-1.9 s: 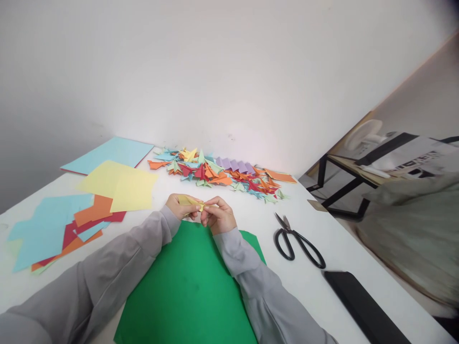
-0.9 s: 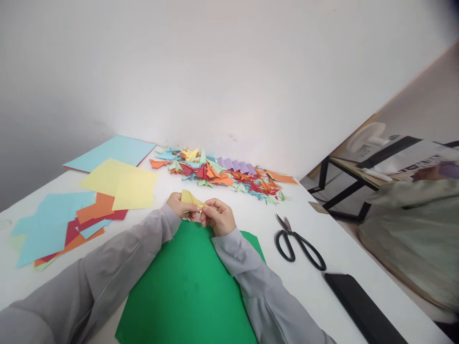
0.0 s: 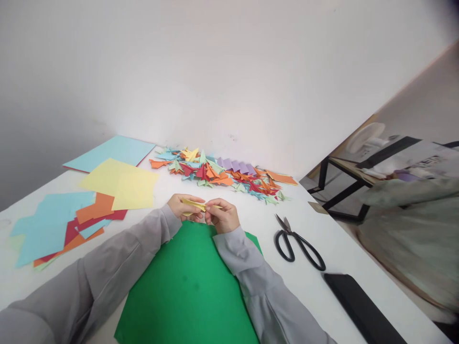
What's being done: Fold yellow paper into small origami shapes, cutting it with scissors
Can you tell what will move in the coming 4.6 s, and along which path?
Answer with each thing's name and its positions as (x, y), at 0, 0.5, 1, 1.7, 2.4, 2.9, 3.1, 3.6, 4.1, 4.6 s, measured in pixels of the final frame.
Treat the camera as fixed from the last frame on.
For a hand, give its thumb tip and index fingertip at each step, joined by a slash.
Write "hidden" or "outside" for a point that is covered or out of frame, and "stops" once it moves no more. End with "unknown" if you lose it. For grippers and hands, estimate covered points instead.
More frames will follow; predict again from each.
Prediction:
small folded yellow paper: (199, 205) (198, 214) (199, 213) (197, 212) (196, 211) (197, 211) (196, 211) (193, 215) stops
left hand: (203, 209)/(203, 202) (202, 211)/(205, 208) (205, 219)/(205, 212) (203, 218)/(202, 213) (204, 213)/(200, 212) (205, 219)/(204, 210) (207, 214)/(204, 213) (207, 209)/(204, 211) (209, 205)/(206, 215) (211, 206)/(207, 211)

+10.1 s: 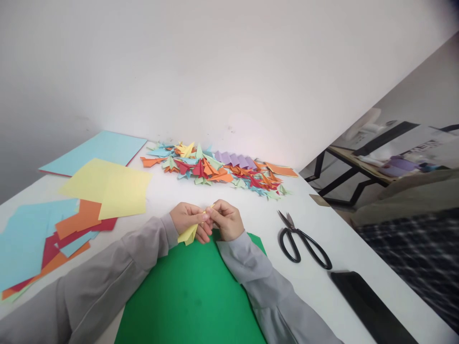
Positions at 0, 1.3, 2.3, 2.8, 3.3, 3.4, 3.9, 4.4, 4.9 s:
right hand: (206, 209)/(212, 216) (219, 198)/(211, 213) (212, 207)/(210, 212) (208, 209)/(209, 213) (208, 210)/(209, 214) (207, 210)/(208, 214) (206, 209)/(208, 214) (207, 207)/(207, 215) (204, 212)/(208, 218)

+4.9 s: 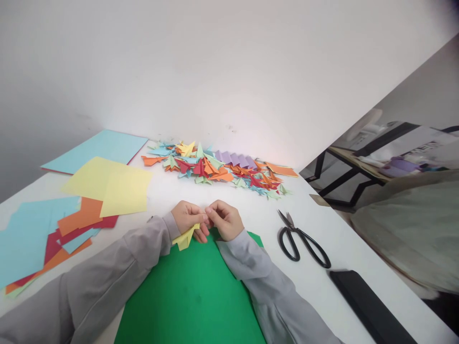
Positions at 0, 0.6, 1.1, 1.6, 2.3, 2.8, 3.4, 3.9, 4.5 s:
small folded yellow paper: (188, 233) (200, 220) (201, 217) (203, 212) (204, 210) (204, 211) (205, 209) (206, 209) (211, 209)
left hand: (215, 217)/(209, 223) (218, 216)/(211, 218) (214, 213)/(211, 221) (214, 216)/(212, 216) stops
right hand: (204, 210)/(208, 216) (216, 199)/(219, 207) (209, 208)/(213, 212) (213, 206)/(216, 210) (207, 209)/(208, 208) (208, 206)/(209, 210) (208, 209)/(208, 210) (209, 208)/(207, 207) (205, 212)/(206, 210)

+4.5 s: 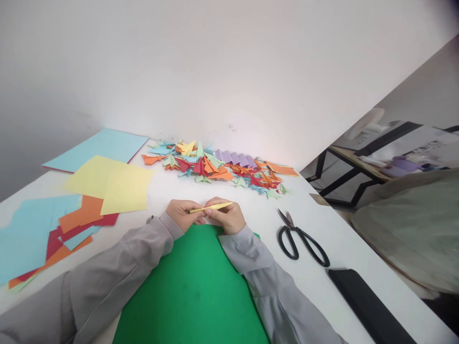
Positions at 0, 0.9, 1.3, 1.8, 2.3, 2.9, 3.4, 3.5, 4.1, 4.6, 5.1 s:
left hand: (209, 213)/(209, 213) (212, 214)/(208, 213) (209, 207)/(209, 204) (206, 205)/(208, 205) (207, 208)/(207, 210) (206, 211)/(207, 208) (205, 213)/(206, 220) (207, 213)/(207, 221) (207, 209)/(210, 211) (205, 207)/(205, 203) (205, 206)/(204, 203)
right hand: (205, 210)/(206, 208) (209, 208)/(208, 210) (212, 204)/(211, 204) (212, 202)/(211, 203) (212, 205)/(211, 207) (208, 205)/(208, 210) (205, 209)/(206, 211) (205, 208)/(207, 212) (211, 201)/(211, 205) (218, 196)/(218, 198) (219, 195)/(217, 197)

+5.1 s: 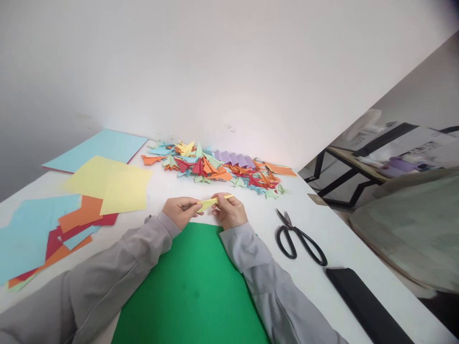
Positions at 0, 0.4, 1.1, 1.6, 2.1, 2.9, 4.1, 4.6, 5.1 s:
small folded yellow paper: (210, 203) (208, 204) (214, 202) (208, 212) (207, 216) (206, 215) (204, 217) (204, 217) (200, 211)
left hand: (204, 206)/(203, 203) (207, 221)/(209, 194) (204, 205)/(208, 201) (211, 216)/(208, 212) (213, 221)/(205, 219) (214, 218)/(205, 217) (214, 219)/(205, 217) (214, 219)/(204, 216) (208, 206)/(202, 212)
right hand: (218, 195)/(216, 197) (216, 195)/(217, 201) (219, 191)/(218, 204) (209, 201)/(210, 219) (203, 210)/(211, 225) (207, 204)/(212, 223) (215, 198)/(219, 218) (215, 199)/(220, 217) (219, 197)/(213, 203)

